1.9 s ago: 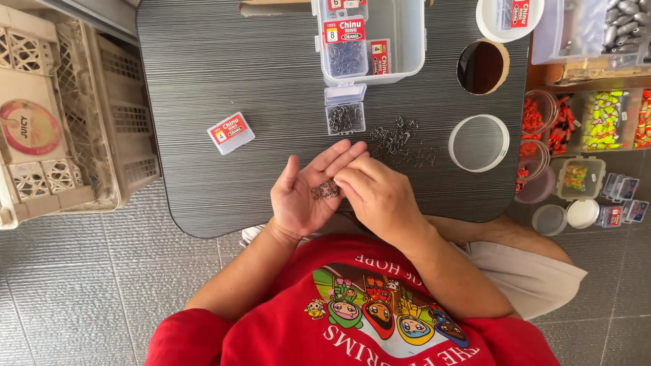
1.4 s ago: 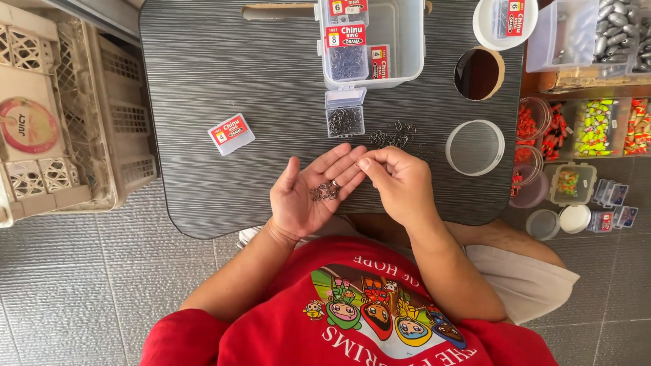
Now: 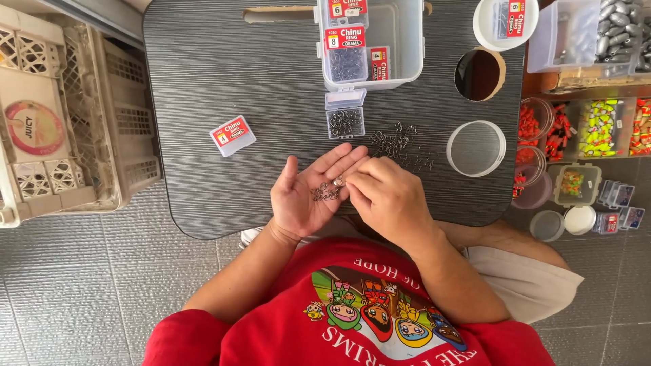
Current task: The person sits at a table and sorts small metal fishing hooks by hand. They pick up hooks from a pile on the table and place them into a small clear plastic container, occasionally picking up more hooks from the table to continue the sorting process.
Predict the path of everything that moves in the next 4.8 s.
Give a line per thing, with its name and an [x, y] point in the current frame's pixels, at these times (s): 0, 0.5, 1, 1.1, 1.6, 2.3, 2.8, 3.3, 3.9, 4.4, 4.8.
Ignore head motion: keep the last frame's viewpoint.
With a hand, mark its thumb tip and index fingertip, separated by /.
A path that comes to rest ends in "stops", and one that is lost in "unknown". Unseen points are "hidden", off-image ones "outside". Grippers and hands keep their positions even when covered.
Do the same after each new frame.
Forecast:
right hand: [349, 176]/[346, 180] [345, 181]/[340, 183] [347, 183]/[342, 184] [345, 185]/[342, 185] [350, 181]/[346, 178] [342, 164]/[341, 165] [352, 160]/[351, 163] [383, 125]/[370, 126] [344, 178]/[337, 177] [346, 181]/[339, 181] [344, 180]/[330, 174]

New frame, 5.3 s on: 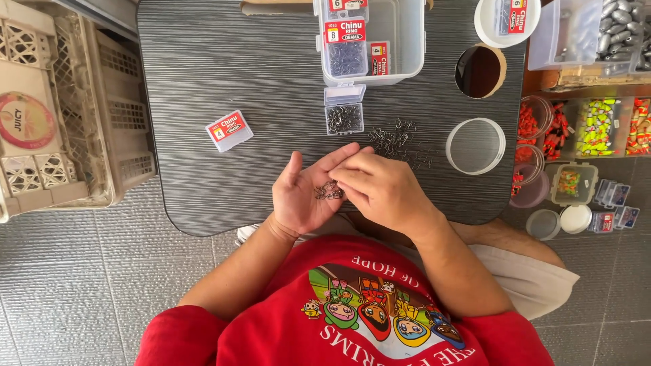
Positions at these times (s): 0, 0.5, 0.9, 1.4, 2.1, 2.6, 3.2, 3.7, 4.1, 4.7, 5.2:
left hand: [288, 155]/[354, 144] [305, 153]/[367, 155] [303, 150]/[368, 152] [300, 149]/[367, 150] [296, 150]/[361, 147] [301, 152]/[366, 153] [300, 149]/[366, 150] [299, 150]/[366, 151] [301, 154]/[360, 154] [300, 151]/[368, 152] [301, 150]/[362, 148]
right hand: [342, 177]/[331, 175] [341, 183]/[336, 182] [387, 129]/[381, 125] [366, 139]/[360, 130] [336, 184]/[337, 186] [361, 176]/[358, 180] [374, 140]/[370, 144] [367, 143]/[360, 132] [349, 169]/[344, 172] [371, 123]/[366, 122] [334, 183]/[330, 180]

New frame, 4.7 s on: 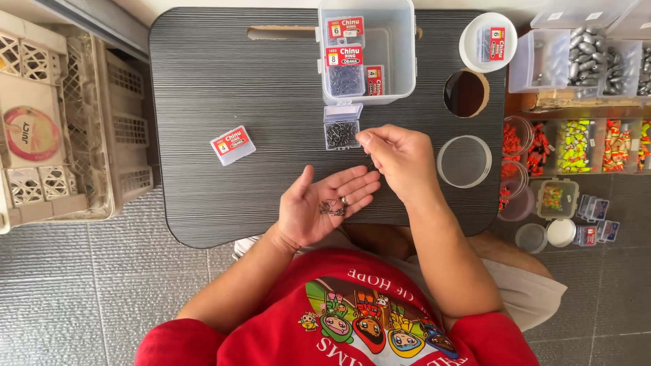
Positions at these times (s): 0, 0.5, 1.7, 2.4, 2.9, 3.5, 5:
right hand: [367, 137]/[362, 137] [333, 193]/[329, 190] [366, 152]/[363, 149] [337, 191]/[338, 196] [334, 198]/[336, 195] [335, 199]/[335, 201] [338, 205]/[337, 201]

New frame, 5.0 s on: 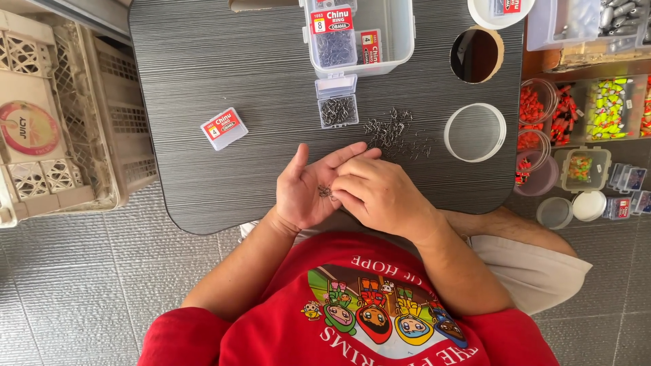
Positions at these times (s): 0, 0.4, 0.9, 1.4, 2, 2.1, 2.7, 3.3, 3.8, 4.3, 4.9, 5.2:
right hand: [334, 190]/[333, 187] [336, 186]/[333, 184] [353, 170]/[342, 172] [344, 172]/[341, 175] [369, 137]/[365, 132] [365, 126]/[362, 122] [349, 170]/[336, 170] [335, 170]/[334, 174] [364, 128]/[361, 127] [348, 189]/[343, 182] [355, 175]/[352, 176] [369, 164]/[363, 164]

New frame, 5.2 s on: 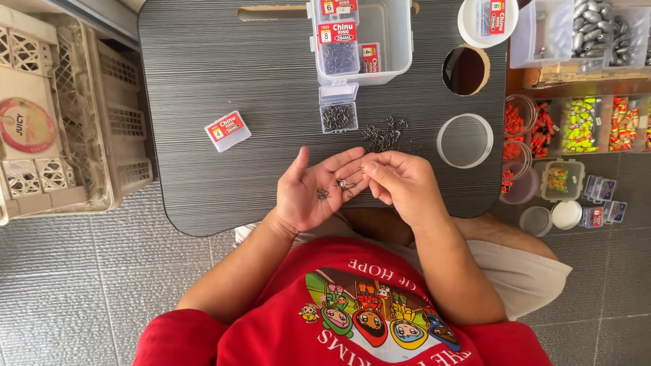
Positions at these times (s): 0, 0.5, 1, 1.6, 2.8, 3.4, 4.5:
right hand: [371, 166]/[365, 166] [357, 125]/[357, 102] [353, 178]/[348, 174] [369, 162]/[369, 165] [352, 187]/[346, 183] [373, 131]/[365, 128] [347, 172]/[338, 169]

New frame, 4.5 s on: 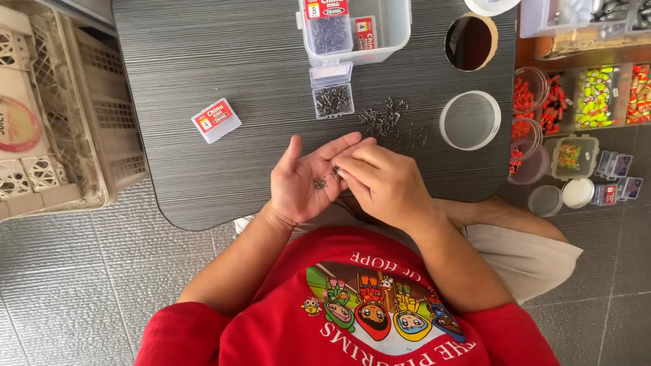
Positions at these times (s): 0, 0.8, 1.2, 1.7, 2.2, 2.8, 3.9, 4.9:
right hand: [342, 164]/[331, 161] [352, 156]/[344, 159] [364, 142]/[360, 136] [358, 145]/[349, 144] [355, 104]/[346, 97] [336, 157]/[339, 161] [375, 104]/[370, 103] [348, 174]/[348, 172]

